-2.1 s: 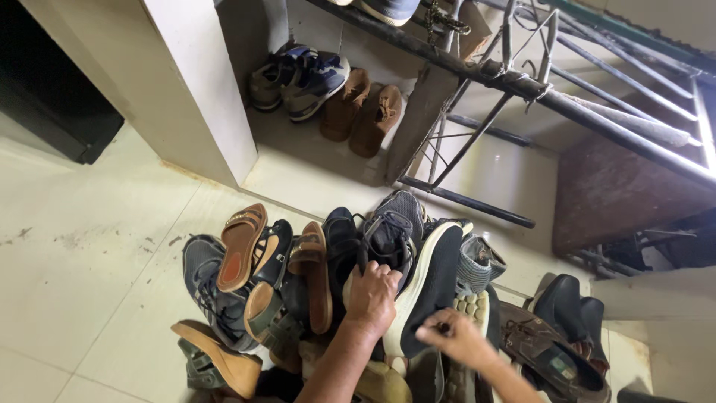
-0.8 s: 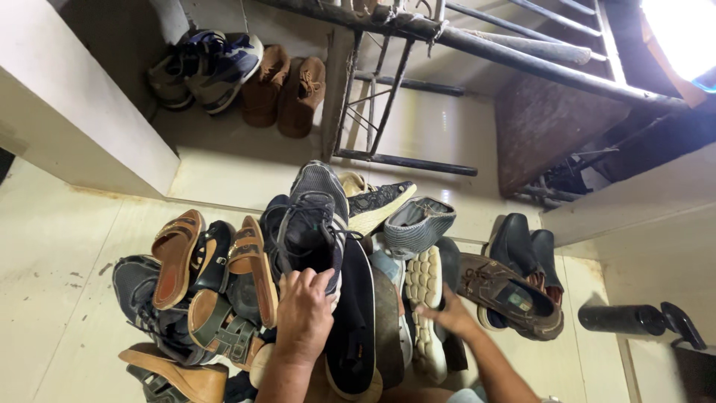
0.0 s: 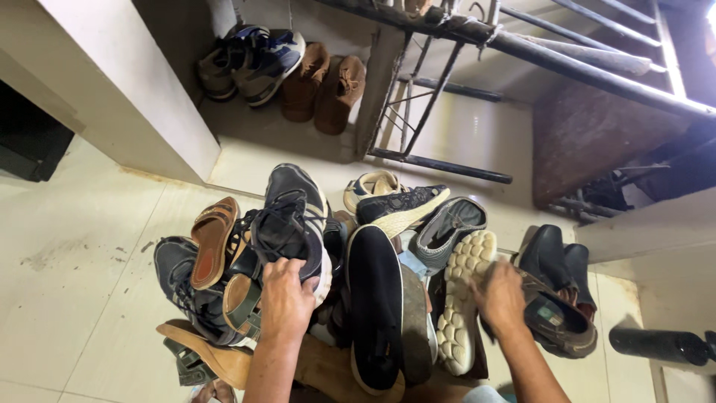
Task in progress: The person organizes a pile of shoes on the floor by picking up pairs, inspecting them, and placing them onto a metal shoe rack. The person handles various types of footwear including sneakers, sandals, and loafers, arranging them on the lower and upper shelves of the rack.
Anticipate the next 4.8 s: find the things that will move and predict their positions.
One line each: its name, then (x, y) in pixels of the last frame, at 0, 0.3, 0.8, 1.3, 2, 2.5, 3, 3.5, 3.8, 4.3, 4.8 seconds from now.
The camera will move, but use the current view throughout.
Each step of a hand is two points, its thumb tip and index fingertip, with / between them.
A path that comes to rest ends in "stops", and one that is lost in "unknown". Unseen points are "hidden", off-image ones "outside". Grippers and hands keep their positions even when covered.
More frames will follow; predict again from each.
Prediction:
black sneaker with white stripes: (292, 226) (291, 231) (291, 228) (317, 200) (342, 216) (321, 215) (402, 221) (407, 223) (403, 222) (406, 222) (398, 220)
black slip-on shoe with white sole: (375, 305) (375, 305) (399, 306) (463, 276) (468, 262) stops
white shoe sole with gray insole: (464, 300) (440, 308) (513, 312) stops
brown boat shoe: (554, 316) (554, 316) (554, 316) (554, 316) (554, 316) (554, 316) (537, 293) (544, 313) (524, 303) stops
black leather loafer: (545, 260) (545, 260) (545, 260) (545, 260) (545, 260) (545, 260) (545, 260) (545, 260) (553, 272) (565, 273) (508, 259)
black leather loafer: (578, 274) (578, 274) (578, 274) (578, 274) (578, 274) (578, 274) (578, 274) (578, 274) (588, 279) (601, 276) (544, 274)
black lace espadrille: (403, 209) (403, 209) (403, 209) (403, 209) (418, 207) (430, 211) stops
left hand: (316, 279)/(304, 262) (314, 285)/(300, 266) (314, 282)/(302, 264) (336, 267)/(326, 254) (358, 282)/(355, 272) (348, 266)/(341, 258) (403, 293)/(400, 283) (404, 306)/(401, 300) (416, 306)/(410, 277) (432, 321)/(430, 287) (466, 325)/(480, 294)
right hand: (466, 284)/(497, 256) (401, 288)/(414, 264) (419, 289)/(432, 277) (493, 270)/(492, 271) (387, 238)/(390, 209) (422, 268)/(428, 259) (562, 294)/(577, 286) (552, 332)/(561, 331) (563, 324)/(573, 334) (582, 307)/(587, 299) (540, 313)/(545, 288)

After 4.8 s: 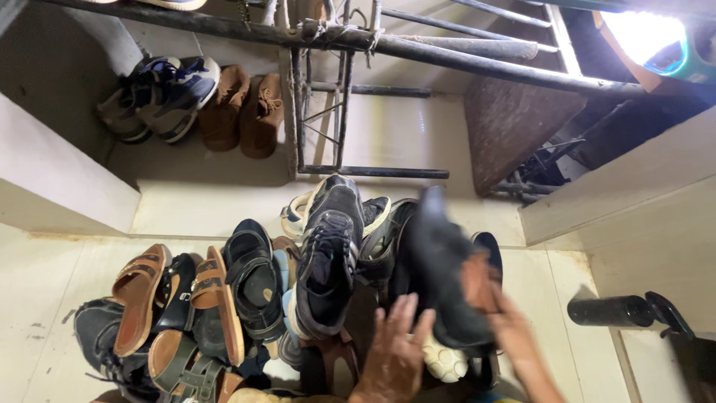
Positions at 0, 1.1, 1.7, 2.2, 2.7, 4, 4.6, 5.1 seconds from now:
black leather loafer: (450, 269) (384, 198) (310, 54) (297, 39) (287, 37) (415, 130) (451, 274) (432, 227)
black leather loafer: (483, 280) (465, 187) (339, 54) (347, 35) (357, 27) (471, 134) (490, 295) (471, 243)
left hand: (414, 347)/(422, 312) (388, 287)/(398, 275) (291, 43)/(298, 33) (293, 87)/(273, 16) (317, 241)/(277, 199) (335, 311)/(337, 262) (322, 312)/(330, 290) (315, 329)/(323, 299)
right hand: (489, 317)/(491, 290) (489, 304)/(451, 243) (343, 62)/(320, 18) (340, 89)/(313, 33) (305, 96)/outside (446, 225)/(461, 190) (474, 296)/(470, 275) (450, 275)/(461, 258)

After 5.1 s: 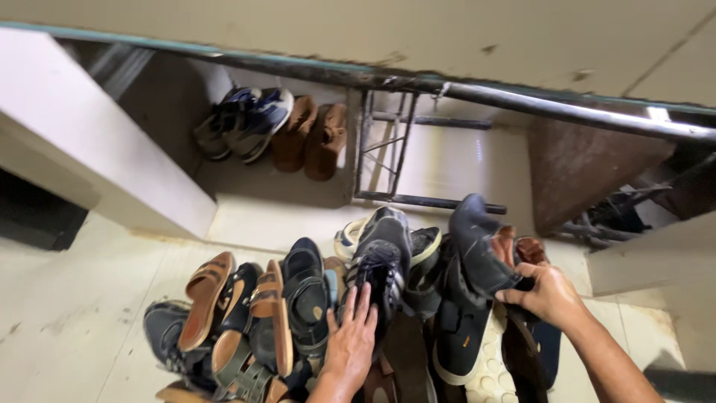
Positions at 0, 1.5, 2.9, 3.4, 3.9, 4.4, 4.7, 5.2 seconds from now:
black sneaker with white stripes: (378, 269) (387, 309) (453, 270) stops
black slip-on shoe with white sole: (461, 330) (461, 304) (518, 290) (502, 290) stops
black leather loafer: (483, 249) (560, 320) stops
black leather loafer: (524, 269) (583, 336) stops
cream and navy sneaker: (350, 238) (350, 238) (350, 238) (350, 238) (350, 238) (373, 237) (374, 245) (384, 260)
black lace espadrille: (423, 245) (423, 245) (423, 245) (405, 247) (393, 325) (348, 298) stops
black leather shoe with strap: (308, 308) (308, 308) (308, 290) (307, 302) (308, 318) (313, 312) stops
left hand: (362, 334)/(370, 307) (365, 318)/(372, 286) (321, 344)/(316, 306) (317, 351)/(320, 332) (319, 357)/(325, 357) (326, 362)/(326, 363) (322, 375)/(324, 372) (321, 357)/(325, 353)
right hand: (499, 299)/(512, 282) (452, 347)/(474, 314) (495, 320)/(515, 294) (360, 283)/(375, 250) (421, 376)/(411, 344) (356, 262)/(360, 230) (361, 268)/(374, 252) (399, 280)/(408, 256)

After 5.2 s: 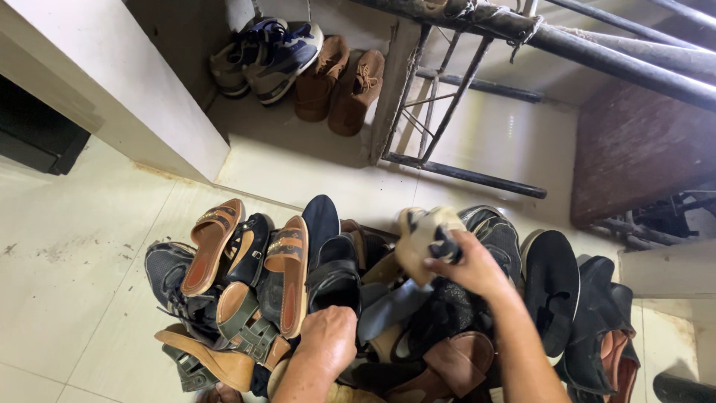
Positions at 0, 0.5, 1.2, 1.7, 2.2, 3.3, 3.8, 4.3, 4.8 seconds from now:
cream and navy sneaker: (427, 243) (462, 223) (511, 185) (489, 155) (481, 130) (482, 110) stops
black lace espadrille: (440, 319) (440, 319) (440, 319) (440, 319) (440, 319) (440, 319) (399, 246) (414, 247) (414, 247)
sandal with blue strap: (392, 308) (392, 308) (411, 275) (416, 274) (422, 280) (413, 295) (442, 301) (425, 314) (427, 317)
black lace espadrille: hidden hidden hidden hidden hidden hidden hidden (403, 271) (412, 260)
left hand: (339, 335)/(344, 331) (350, 334)/(354, 322) (390, 290)/(397, 279) (403, 289)/(408, 279) (398, 270)/(405, 259) (377, 284)/(374, 237) (401, 275)/(400, 249) (403, 329)/(399, 317) (401, 327)/(395, 317)
right hand: (432, 264)/(443, 238) (466, 260)/(479, 232) (508, 222)/(525, 203) (489, 193)/(504, 173) (488, 159)/(499, 145) (446, 278)/(430, 245) (493, 307)/(485, 309) (413, 255)/(419, 251) (431, 268)/(428, 247)

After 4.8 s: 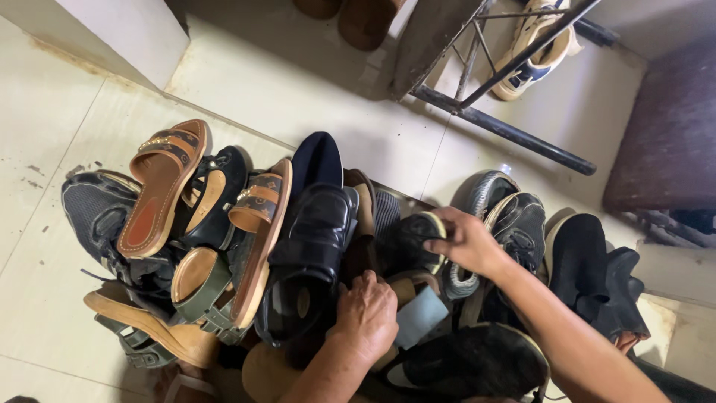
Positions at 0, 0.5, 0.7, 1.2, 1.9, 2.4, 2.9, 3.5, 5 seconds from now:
black sneaker with white stripes: (515, 241) (515, 241) (517, 247) (484, 275) (477, 235) (490, 266) (486, 256) (489, 253) (490, 286)
white shoe sole with gray insole: (506, 325) (506, 325) (506, 325) (506, 325) (515, 314) (513, 315) (516, 313) (516, 225) (537, 253)
sandal with blue strap: (418, 317) (404, 298) (417, 293) (400, 291) stops
black lace espadrille: (412, 243) (408, 221) stops
left hand: (381, 313)/(376, 299) (368, 289)/(360, 271) (394, 268)/(389, 243) (417, 268)/(409, 255) (452, 266)/(434, 219) (458, 328)/(457, 287) (467, 326)/(465, 291) (487, 325)/(482, 295) (441, 311)/(446, 268)
right hand: (427, 248)/(427, 220) (540, 207)/(549, 193) (537, 228)/(543, 228) (482, 233)/(483, 220) (504, 233)/(513, 217) (511, 246)/(543, 233) (522, 266)/(544, 258) (586, 213)/(590, 201) (603, 294)/(639, 288)

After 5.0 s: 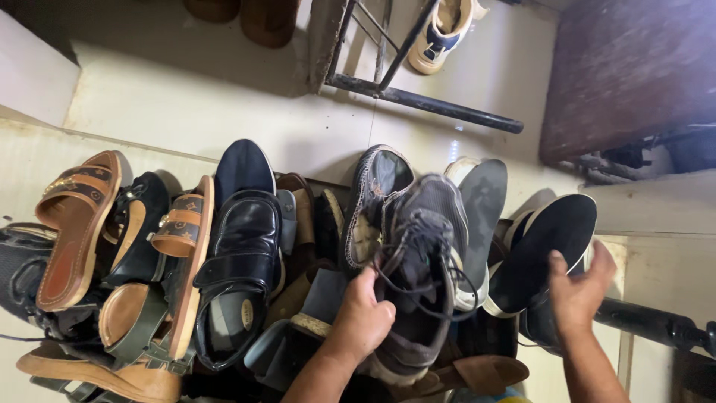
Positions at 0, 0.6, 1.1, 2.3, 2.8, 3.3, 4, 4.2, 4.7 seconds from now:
black sneaker with white stripes: (418, 274) (399, 239) (335, 177) (325, 162) (297, 151) (266, 128) (286, 143) (286, 143) hidden
black slip-on shoe with white sole: (540, 252) (540, 252) (533, 249) (412, 163) (412, 163) (412, 163) (412, 163) (412, 163) (400, 164)
white shoe sole with gray insole: (475, 233) (475, 233) (475, 233) (481, 227) (483, 236) (468, 210) (395, 200) (376, 180) (297, 132)
left hand: (386, 305)/(389, 260) (368, 276)/(377, 238) (314, 216)/(312, 196) (363, 198)/(363, 165) (299, 208)/(298, 163) (282, 216)/(276, 169) (383, 252)/(369, 227) (351, 232)/(351, 222) (321, 200)/(276, 166)
right hand: (549, 256)/(580, 244) (555, 274)/(567, 264) (553, 271)/(560, 259) (481, 240)/(505, 232) (494, 250)/(490, 236) (494, 238)/(477, 210) (436, 204)/(419, 184) (443, 191)/(427, 170) (452, 226)/(431, 216)

